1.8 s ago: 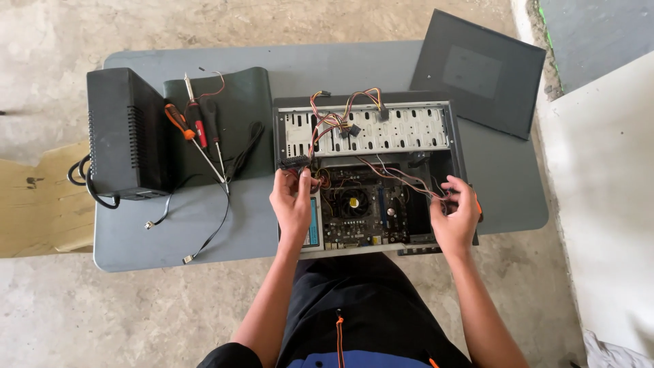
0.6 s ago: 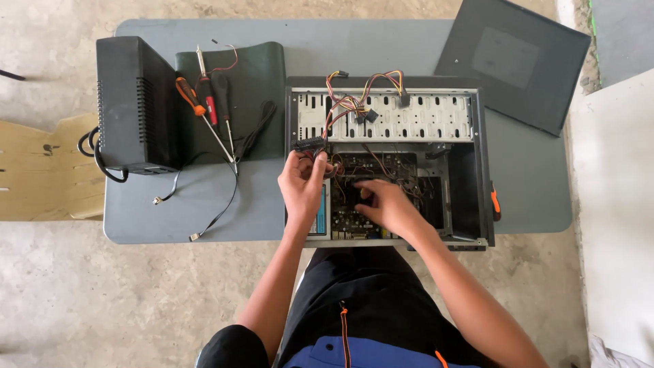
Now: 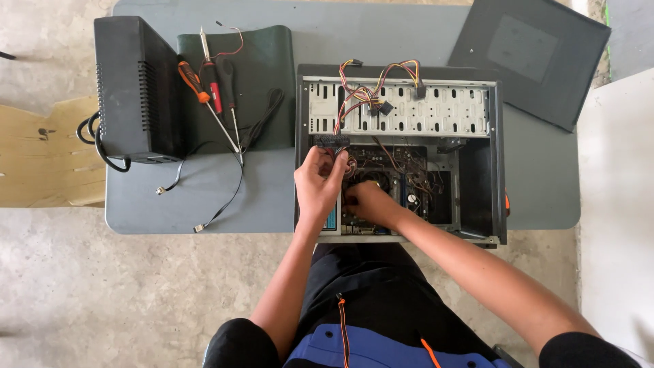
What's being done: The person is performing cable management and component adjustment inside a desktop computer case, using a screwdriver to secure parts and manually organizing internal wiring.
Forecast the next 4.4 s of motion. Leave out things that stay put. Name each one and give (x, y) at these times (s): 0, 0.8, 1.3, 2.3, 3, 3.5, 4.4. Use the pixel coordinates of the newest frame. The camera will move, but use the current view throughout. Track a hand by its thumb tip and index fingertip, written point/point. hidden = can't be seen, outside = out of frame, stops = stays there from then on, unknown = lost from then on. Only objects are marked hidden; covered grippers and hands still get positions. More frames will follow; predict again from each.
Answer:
multicolored power cable bundle with black connectors: (336, 148) (334, 144) (335, 143) (340, 138) (351, 143) (343, 169) (374, 166)
thin front-panel wire bundle: (414, 180) (414, 180) (414, 180) (414, 180) (414, 180) (418, 179) (460, 184)
left hand: (341, 153)/(339, 154) (341, 153)/(337, 156) (341, 155)/(337, 156) (345, 156)/(338, 163) (347, 154)/(341, 164) (340, 163)/(330, 162) (373, 178)/(369, 135)
right hand: (347, 210)/(348, 207) (348, 212)/(353, 208) (350, 209)/(351, 206) (350, 202)/(351, 206) (367, 193)/(371, 194) (419, 194)/(421, 196) (458, 190)/(463, 194)

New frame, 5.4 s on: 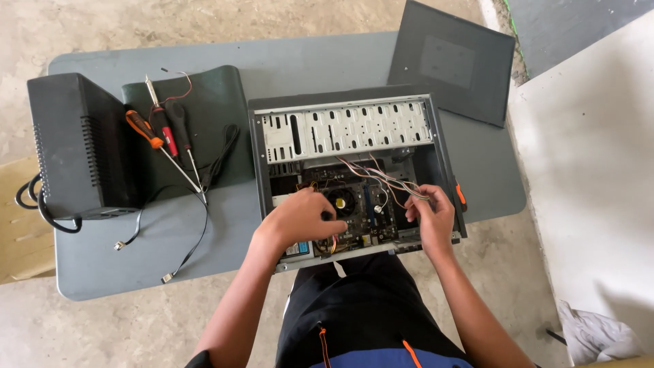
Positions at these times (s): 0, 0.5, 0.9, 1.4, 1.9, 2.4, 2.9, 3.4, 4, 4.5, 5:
multicolored power cable bundle with black connectors: (325, 227) (352, 215) stops
thin front-panel wire bundle: (408, 189) (401, 197) (382, 214) (380, 198) (385, 194) (402, 185) (399, 181) (395, 182) (395, 168) stops
left hand: (351, 226)/(332, 238) (362, 204)/(375, 163) (371, 217)/(364, 215) (351, 243)/(344, 236) (367, 212)/(375, 199) (395, 194)/(390, 188) (395, 188)/(397, 184) (387, 172)/(387, 170) (391, 170)/(392, 170) (394, 177)/(395, 176) (393, 172)/(395, 165)
right hand: (415, 194)/(414, 193) (404, 204)/(401, 197) (404, 195)/(397, 192) (377, 197)/(383, 190) (392, 186)/(393, 184) (408, 179)/(406, 178) (411, 180)/(408, 176) (419, 177)/(405, 179) (404, 170)/(394, 166) (395, 170)/(383, 165) (404, 169)/(394, 176)

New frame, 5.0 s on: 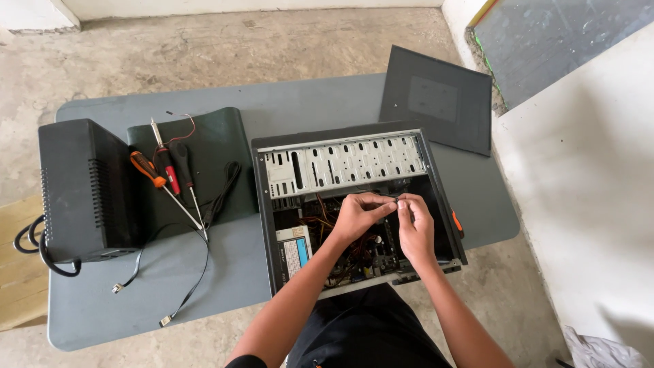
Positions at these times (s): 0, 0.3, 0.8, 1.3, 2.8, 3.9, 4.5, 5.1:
left hand: (394, 204)/(395, 197) (391, 202)/(392, 197) (392, 205)/(394, 202) (387, 199)/(389, 198) (383, 191)/(384, 193) (383, 198)/(387, 198) stops
right hand: (404, 200)/(394, 207) (399, 201)/(392, 212) (397, 204)/(388, 215) (386, 205)/(381, 203) (393, 203)/(393, 199) (392, 200)/(388, 203) (391, 201)/(387, 196) (394, 201)/(391, 197)

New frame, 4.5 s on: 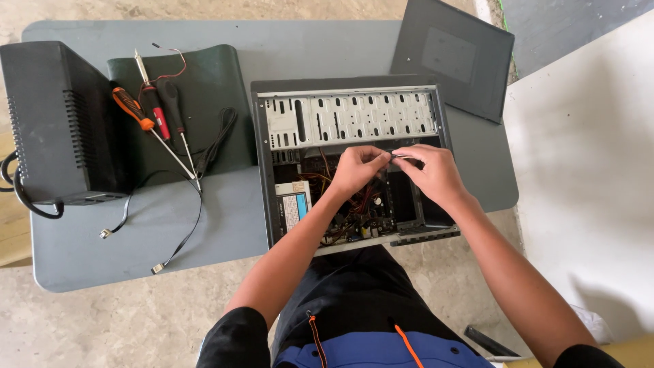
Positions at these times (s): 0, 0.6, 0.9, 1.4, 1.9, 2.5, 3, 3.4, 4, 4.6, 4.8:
thin front-panel wire bundle: (394, 156) (397, 157) (397, 161) (390, 185) (393, 176) (395, 181) (393, 174) stops
left hand: (387, 155)/(389, 159) (389, 155)/(391, 156) (394, 160)/(395, 159) (367, 186)/(375, 182) stops
right hand: (397, 159)/(394, 153) (401, 159)/(398, 155) (400, 160)/(396, 161) (396, 187)/(394, 188) (395, 175)/(396, 175) (399, 182)/(397, 183) (394, 176)/(396, 176) (392, 175)/(394, 176) stops

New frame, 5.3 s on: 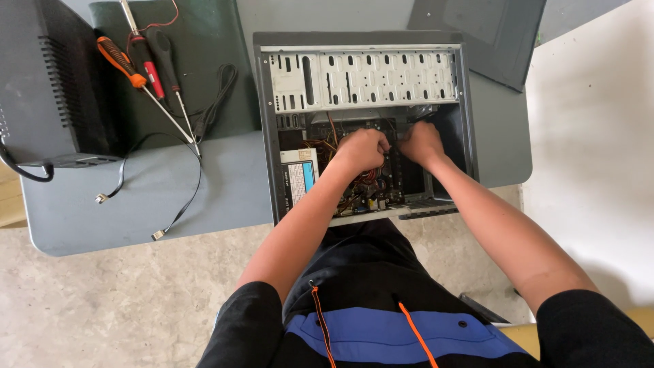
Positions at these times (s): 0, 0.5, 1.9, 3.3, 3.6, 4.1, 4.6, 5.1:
thin front-panel wire bundle: (402, 139) (401, 136) (399, 141) (405, 135) (408, 132) (406, 131) (405, 127) (406, 122)
left hand: (376, 157)/(385, 153) (377, 157)/(387, 152) (377, 156)/(386, 152) (403, 126)/(403, 132) (405, 132)/(405, 131) (403, 128)/(404, 127) (401, 125)/(402, 122) (405, 119)/(403, 120)
right hand: (402, 144)/(405, 145) (405, 140)/(405, 143) (401, 148)/(400, 143) (404, 138)/(406, 130) (405, 138)/(409, 128) (411, 130)/(408, 126) (406, 128)/(405, 123) (406, 120)/(404, 121)

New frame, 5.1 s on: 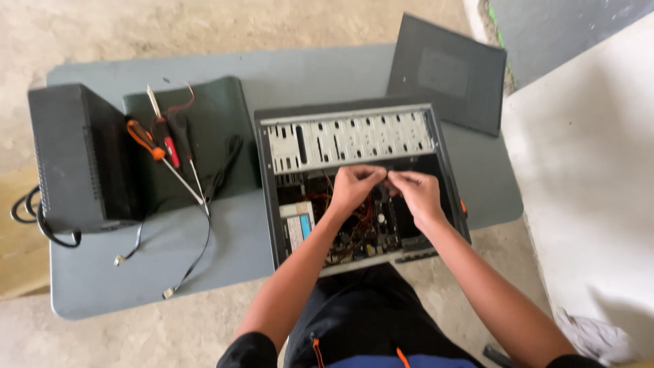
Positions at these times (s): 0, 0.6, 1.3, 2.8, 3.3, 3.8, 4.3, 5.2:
thin front-panel wire bundle: (388, 176) (385, 176) (389, 179) (399, 184) stops
left hand: (386, 173)/(385, 173) (382, 170)/(384, 169) (388, 176)/(388, 175) (378, 195)/(378, 186) (379, 206)/(372, 192) stops
right hand: (388, 174)/(386, 174) (386, 176)/(384, 176) (389, 180)/(387, 176) (399, 185)/(400, 183) (397, 190)/(397, 191) stops

